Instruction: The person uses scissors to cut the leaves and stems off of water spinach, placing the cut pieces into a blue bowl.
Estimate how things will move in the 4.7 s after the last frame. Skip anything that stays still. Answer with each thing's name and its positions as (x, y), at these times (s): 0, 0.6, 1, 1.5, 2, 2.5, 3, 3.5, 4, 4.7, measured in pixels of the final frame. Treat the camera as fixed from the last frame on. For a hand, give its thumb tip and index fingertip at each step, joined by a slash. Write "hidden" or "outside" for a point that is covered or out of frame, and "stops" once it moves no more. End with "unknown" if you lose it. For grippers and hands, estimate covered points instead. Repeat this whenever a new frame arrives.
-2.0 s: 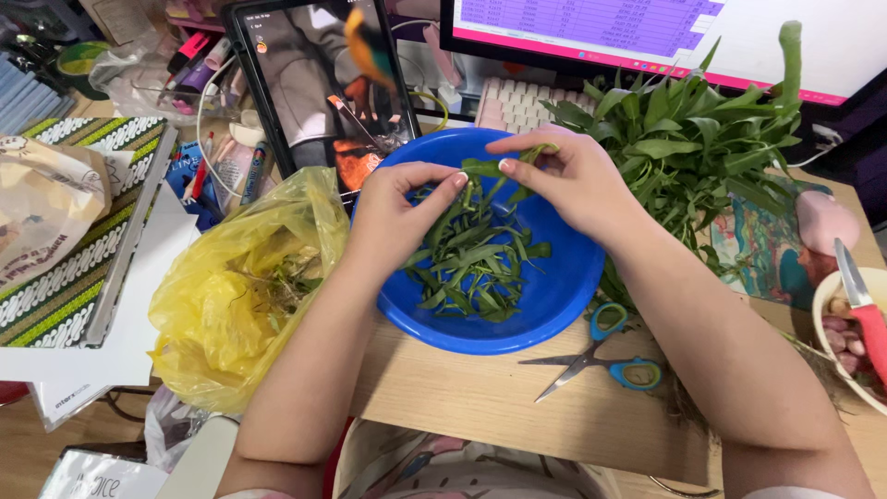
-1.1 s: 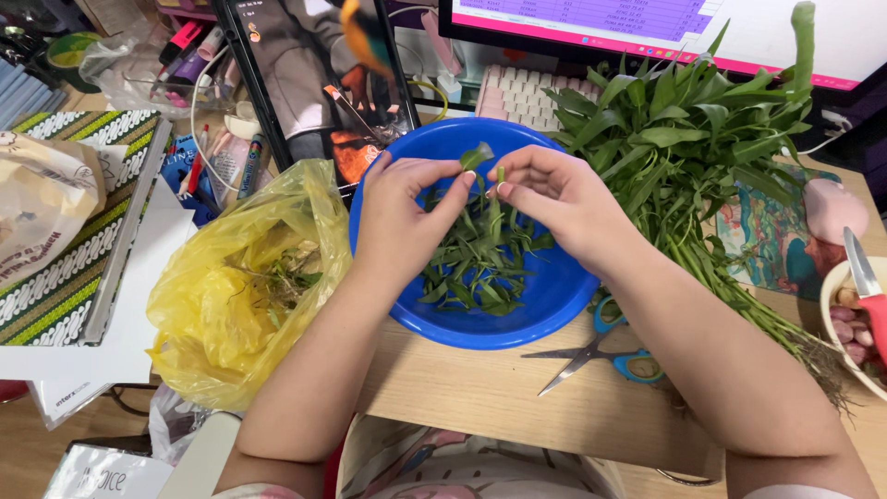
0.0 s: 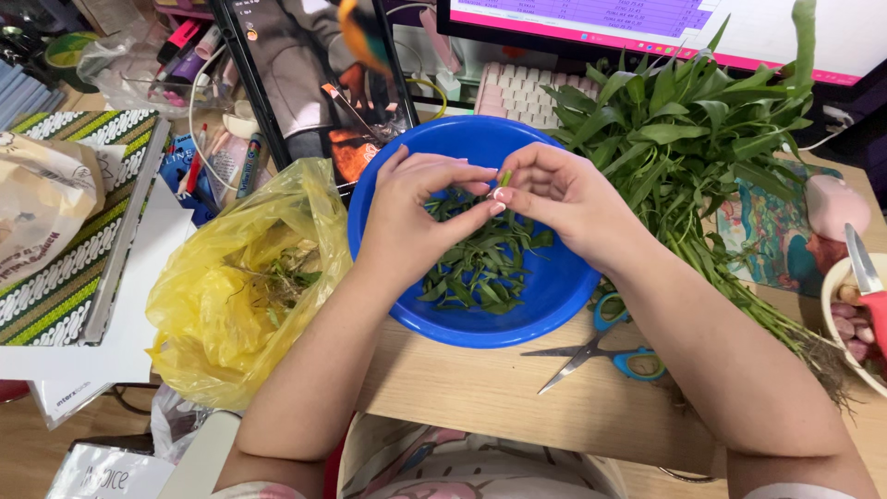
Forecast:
left hand: (493, 212)/(487, 182) (484, 194)/(483, 175) (485, 196)/(486, 180) (485, 199)/(481, 189) (470, 180)/(469, 170) (537, 234)/(536, 205) (582, 255)/(578, 232) (577, 254)/(573, 233) (567, 256)/(563, 234) (551, 251)/(548, 228)
right hand: (505, 197)/(503, 182) (504, 204)/(503, 182) (498, 205)/(508, 190) (504, 202)/(508, 180) (576, 186)/(577, 164) (700, 246)/(701, 244) (679, 256)/(693, 235) (671, 257)/(691, 259) (666, 249)/(689, 230) (785, 224)/(780, 136)

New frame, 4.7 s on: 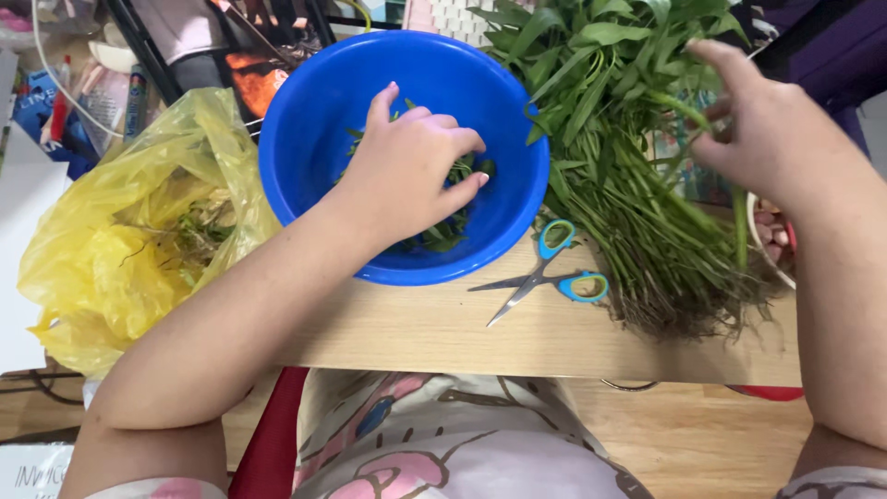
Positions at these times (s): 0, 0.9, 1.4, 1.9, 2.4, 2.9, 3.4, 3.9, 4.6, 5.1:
scissors with blue handles: (535, 280) (535, 280) (535, 280) (535, 280) (531, 266) (550, 100) (472, 153) (477, 101) (493, 129) (480, 124)
long water spinach stalk with roots: (700, 122) (785, 41) (596, 85) (422, 126) (260, 164) (268, 156) (245, 152) (255, 155) (249, 159) (249, 132)
left hand: (479, 182)/(475, 157) (527, 106)/(529, 78) unknown
right hand: (702, 143)/(700, 50) (738, 8)/(744, 18) (450, 69)/(454, 22) (565, 308)/(520, 256) (565, 283)/(541, 255) (543, 174)/(528, 124) (492, 184)/(471, 193) (493, 138)/(470, 138) (510, 178)/(500, 160) (500, 165)/(490, 159)

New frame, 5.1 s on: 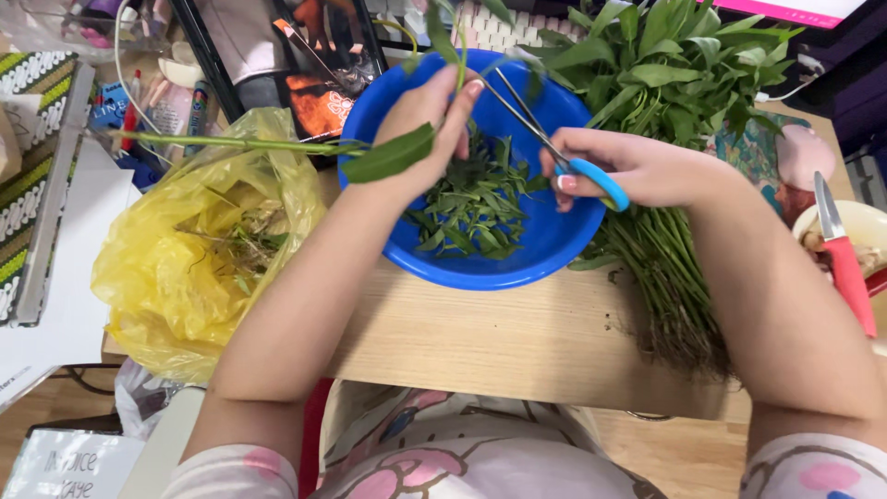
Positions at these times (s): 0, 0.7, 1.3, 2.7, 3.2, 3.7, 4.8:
scissors with blue handles: (554, 152) (528, 163) (529, 162) (521, 165) (529, 161) (529, 162) (529, 153)
long water spinach stalk with roots: (333, 148) (286, 137) (324, 141) (326, 139) (326, 139) (333, 135) (320, 140)
left hand: (480, 86)/(483, 93) (440, 126)/(444, 100) (456, 140)/(461, 131) (454, 128)/(452, 129) (455, 133)/(450, 122) (462, 126)/(456, 118) (445, 121)/(443, 98)
right hand: (561, 190)/(549, 183) (538, 197)/(518, 188) (533, 196)/(520, 189) (526, 201)/(515, 194) (529, 194)/(520, 187) (530, 198)/(522, 192) (525, 188)/(519, 180)

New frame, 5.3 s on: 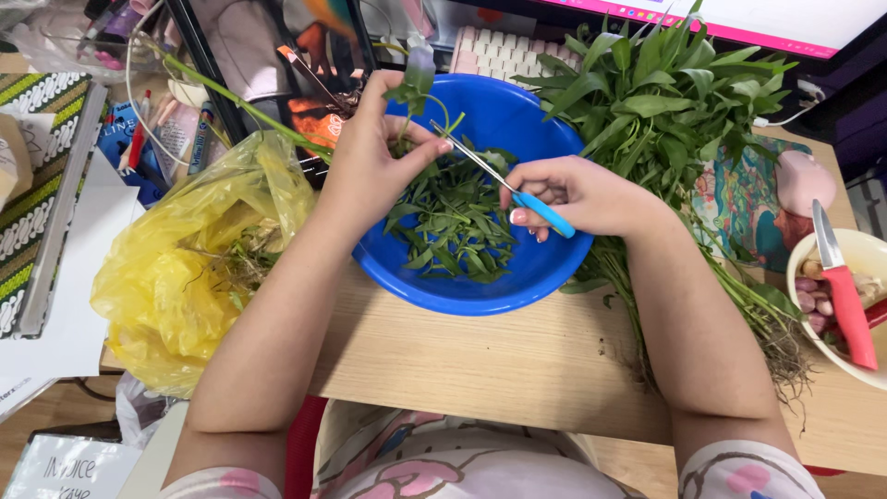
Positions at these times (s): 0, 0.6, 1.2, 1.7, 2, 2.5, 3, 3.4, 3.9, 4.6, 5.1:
scissors with blue handles: (509, 187) (513, 168) (512, 172) (515, 157) (531, 141) (512, 181) (499, 180) (509, 181) (514, 199) (513, 186) (520, 177)
long water spinach stalk with roots: (312, 147) (317, 146) (316, 144) (323, 134) (322, 130) (316, 144) (317, 142) (316, 147) (326, 147) stops
left hand: (446, 149)/(412, 88) (433, 134)/(422, 146) (439, 143)/(430, 133) (436, 134)/(418, 128) (433, 126)/(418, 123) (426, 121)/(410, 120) (434, 135)/(421, 131) (433, 139)/(416, 134) (444, 149)/(422, 141) (448, 155)/(423, 105) (437, 144)/(439, 141)
right hand: (513, 223)/(505, 212) (516, 201)/(510, 195) (516, 206)/(510, 200) (516, 186)/(511, 192) (527, 172)/(522, 176) (502, 203)/(492, 209) (491, 208)/(483, 207) (504, 208)/(496, 206) (519, 238)/(509, 229) (515, 227)/(508, 221) (522, 204)/(514, 208)

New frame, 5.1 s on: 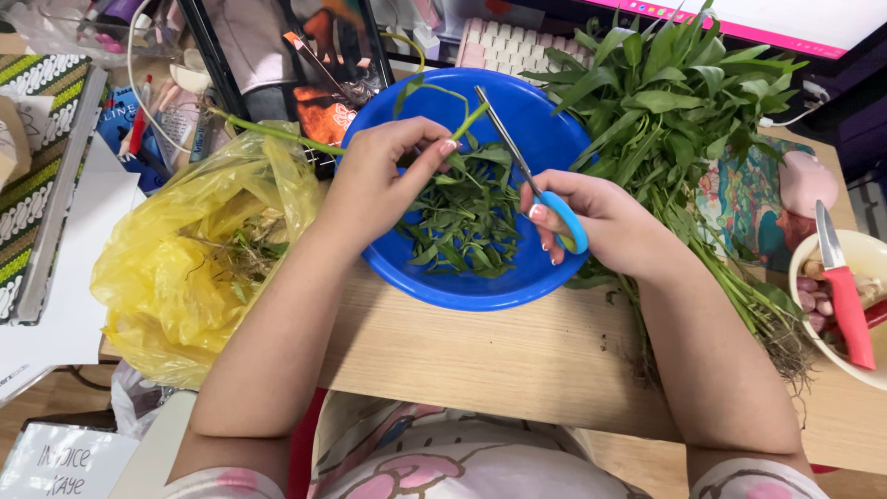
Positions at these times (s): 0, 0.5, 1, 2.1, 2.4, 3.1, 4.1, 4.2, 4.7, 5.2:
scissors with blue handles: (532, 183) (532, 185) (528, 188) (571, 171) (556, 199) (538, 187) (528, 188) stops
long water spinach stalk with roots: (340, 151) (337, 148) (347, 148) (352, 158) (355, 153) (370, 146) (367, 146) (366, 146) (357, 151) (368, 156)
left hand: (450, 147)/(451, 144) (444, 137)/(446, 133) (453, 148)/(453, 145) (432, 165)/(489, 140) (437, 155)/(482, 167) (447, 145)/(445, 144) (434, 138)/(438, 136) (435, 139)/(437, 136) (440, 139)/(440, 128) (444, 153)/(444, 143)
right hand: (533, 210)/(524, 214) (537, 227)/(530, 224) (531, 226)/(523, 221) (569, 210)/(554, 201) (558, 235)/(547, 231) (536, 217)/(532, 219) (524, 218)/(520, 217) (523, 218)/(520, 217) (527, 227)/(525, 225) (520, 223)/(518, 225)

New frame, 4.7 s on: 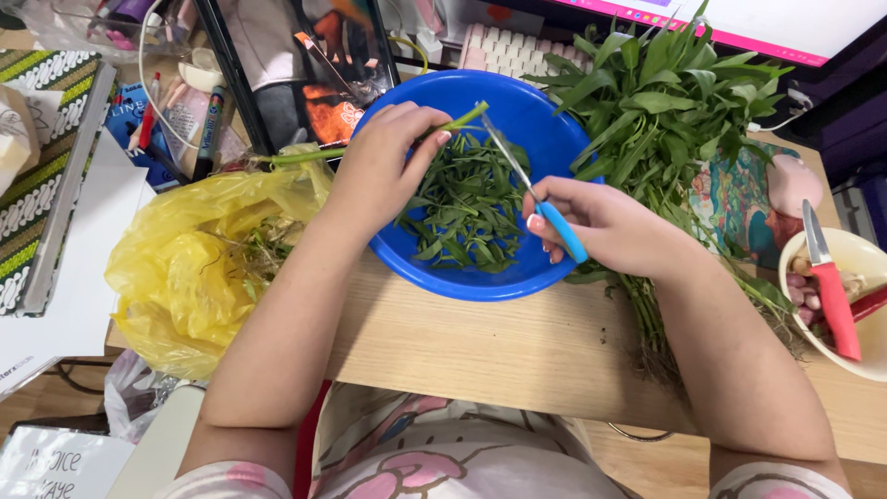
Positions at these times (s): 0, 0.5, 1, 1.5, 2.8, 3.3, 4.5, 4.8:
scissors with blue handles: (532, 194) (528, 191) (524, 204) (532, 181) (527, 162) (532, 176) (501, 98) (493, 97)
long water spinach stalk with roots: (363, 147) (374, 152) (366, 153) (387, 147) (370, 137) (361, 134) (360, 161) (364, 159)
left hand: (445, 136)/(445, 125) (449, 150)/(449, 140) (438, 126)/(434, 120) (436, 142)/(424, 111) (416, 112)/(404, 139) (412, 104)/(399, 130) (451, 144)/(465, 124) (442, 135)/(454, 111)
right hand: (530, 224)/(528, 221) (523, 219)/(520, 222) (523, 233)/(520, 232) (525, 206)/(521, 211) (540, 207)/(537, 168) (556, 210)/(540, 176) (480, 132)/(508, 89) (480, 126)/(494, 92)

